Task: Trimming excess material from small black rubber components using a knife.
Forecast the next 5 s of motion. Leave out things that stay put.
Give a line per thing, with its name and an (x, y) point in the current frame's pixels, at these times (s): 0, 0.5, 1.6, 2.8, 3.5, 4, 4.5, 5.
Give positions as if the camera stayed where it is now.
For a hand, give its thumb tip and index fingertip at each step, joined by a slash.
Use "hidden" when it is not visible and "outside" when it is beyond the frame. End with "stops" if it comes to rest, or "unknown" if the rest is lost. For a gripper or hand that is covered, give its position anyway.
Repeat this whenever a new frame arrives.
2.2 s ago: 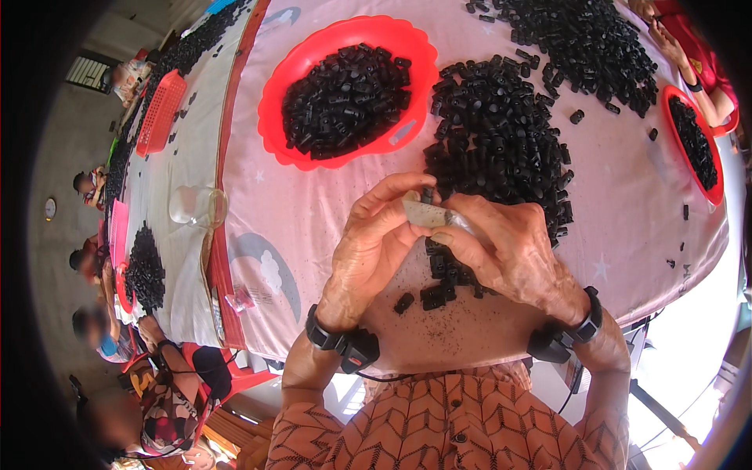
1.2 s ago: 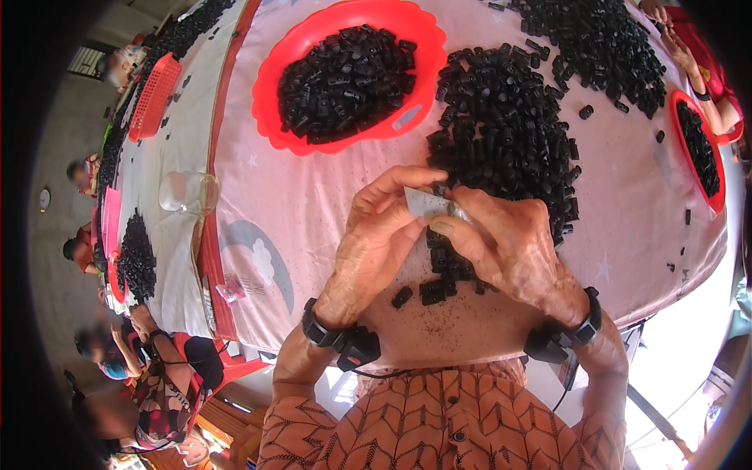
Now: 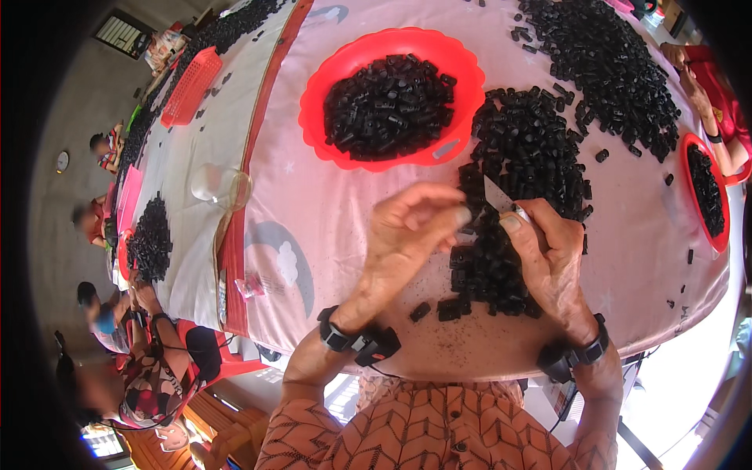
small metal knife: (506, 204) (514, 189) (506, 202) (474, 237) stops
small black rubber piece: hidden hidden (445, 200) (458, 212) (461, 216) stops
left hand: (458, 211)/(460, 199) (428, 199)/(432, 186) (443, 211)/(451, 187) (441, 214)/(462, 193) (443, 214)/(462, 196) (442, 217)/(463, 198) stops
right hand: (504, 218)/(511, 217) (509, 206)/(520, 210) (502, 217)/(513, 214) (472, 256)/(486, 242) stops

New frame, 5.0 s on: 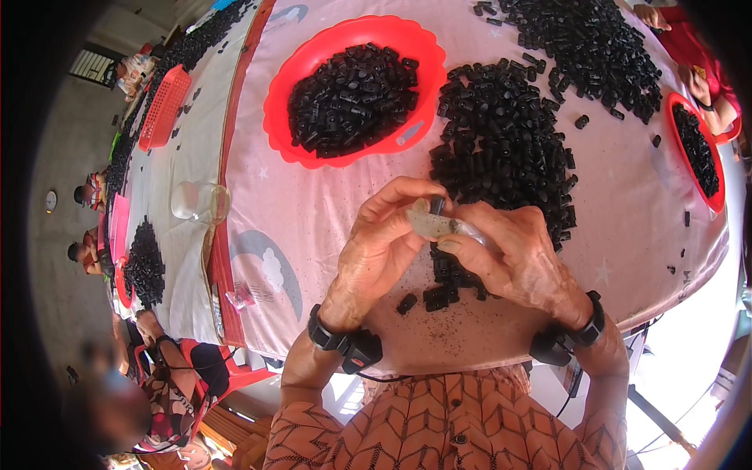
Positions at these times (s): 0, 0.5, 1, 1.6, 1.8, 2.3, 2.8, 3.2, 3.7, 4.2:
small metal knife: (447, 226) (443, 226) (442, 221) (473, 188) (468, 193) (468, 191) (475, 188) stops
small black rubber piece: (437, 206) (438, 207) (442, 207) (442, 210) (437, 210) (416, 203) hidden hidden hidden hidden
small black rubber piece: hidden hidden hidden hidden hidden hidden hidden (441, 218) (423, 186) (425, 189)
left hand: (415, 211)/(432, 185) (421, 214)/(434, 191) (427, 215)/(439, 194) (437, 217)/(445, 194) (426, 206)/(432, 196) (402, 185)/(416, 182) (351, 149)/(356, 129) (432, 223)/(436, 211) (428, 210)/(426, 170) (422, 200)/(428, 170)
right hand: (446, 246)/(458, 226) (440, 244)/(462, 236) (443, 241)/(469, 235) (473, 203)/(481, 206) (468, 209)/(479, 207) (466, 212)/(479, 208) (472, 209)/(486, 204) stops

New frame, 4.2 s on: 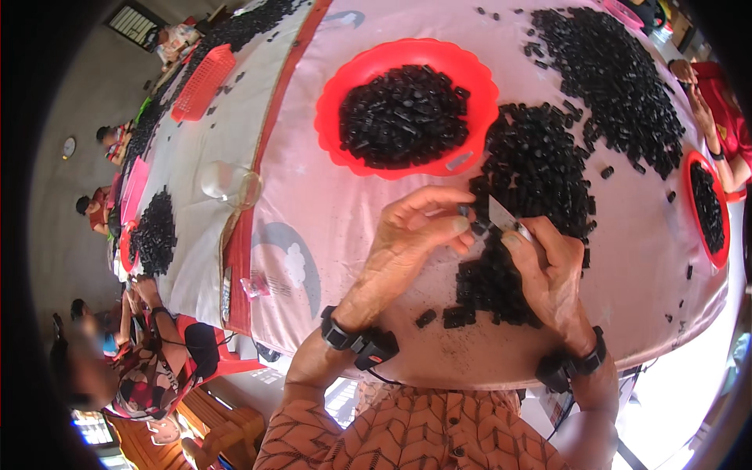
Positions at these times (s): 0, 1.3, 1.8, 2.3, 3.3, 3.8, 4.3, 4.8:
small metal knife: (509, 221) (483, 245) (480, 245) (481, 237) (475, 237) (502, 225) (507, 220) (508, 219)
small black rubber piece: (464, 213) (473, 223) (473, 225) (477, 224) (472, 218) (469, 215) (465, 221) (464, 229)
left hand: (461, 223)/(469, 196) (455, 228)/(475, 204) (456, 229)/(473, 207) (457, 235)/(473, 215) (452, 235)/(461, 216) (458, 219)/(473, 197) (455, 218)/(470, 200) (456, 223)/(465, 213)
right hand: (506, 237)/(516, 235) (481, 260)/(492, 245) (479, 259)/(491, 249) (478, 256)/(495, 257) (475, 257)/(491, 248) (499, 244)/(512, 236) (502, 237)/(516, 231) (504, 236)/(516, 229)

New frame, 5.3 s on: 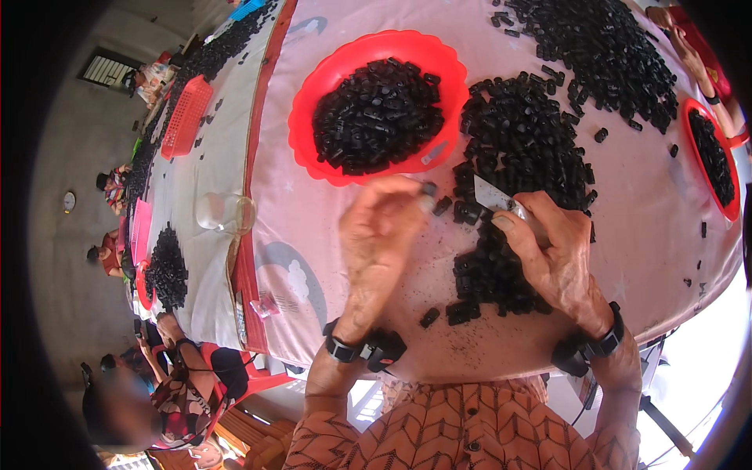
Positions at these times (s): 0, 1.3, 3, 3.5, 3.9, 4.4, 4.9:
small metal knife: (503, 202) (501, 201) (502, 202) (472, 238) stops
small black rubber piece: hidden hidden (447, 204) (461, 213) stops
left hand: (425, 209)/(422, 179) (410, 193)/(395, 147) (447, 219)/(446, 188) (443, 221)/(459, 191) (444, 225)/(463, 195) (447, 224)/(465, 196) (448, 229)/(465, 200)
right hand: (501, 219)/(515, 215) (502, 218)/(517, 213) (499, 220)/(514, 208) (472, 256)/(483, 235) (473, 254)/(486, 239) unknown

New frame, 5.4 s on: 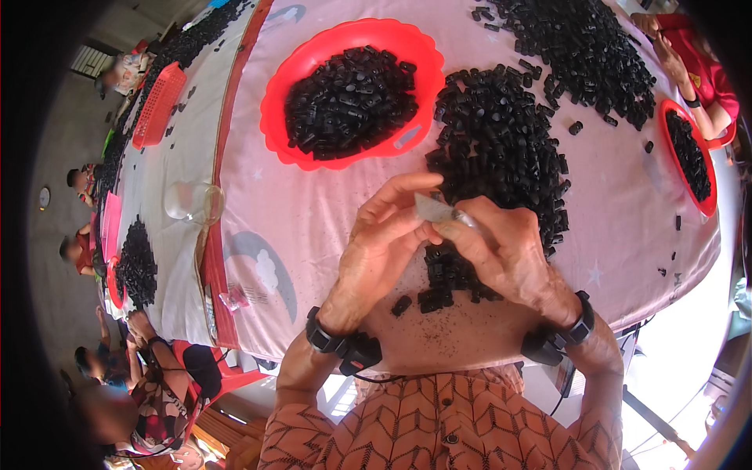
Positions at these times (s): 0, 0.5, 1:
small metal knife: (447, 213) (470, 193) (467, 197)
small black rubber piece: (434, 196) (417, 194) (423, 199)
right hand: (449, 228)/(461, 219) (470, 208)/(474, 204) (466, 214)/(472, 207)

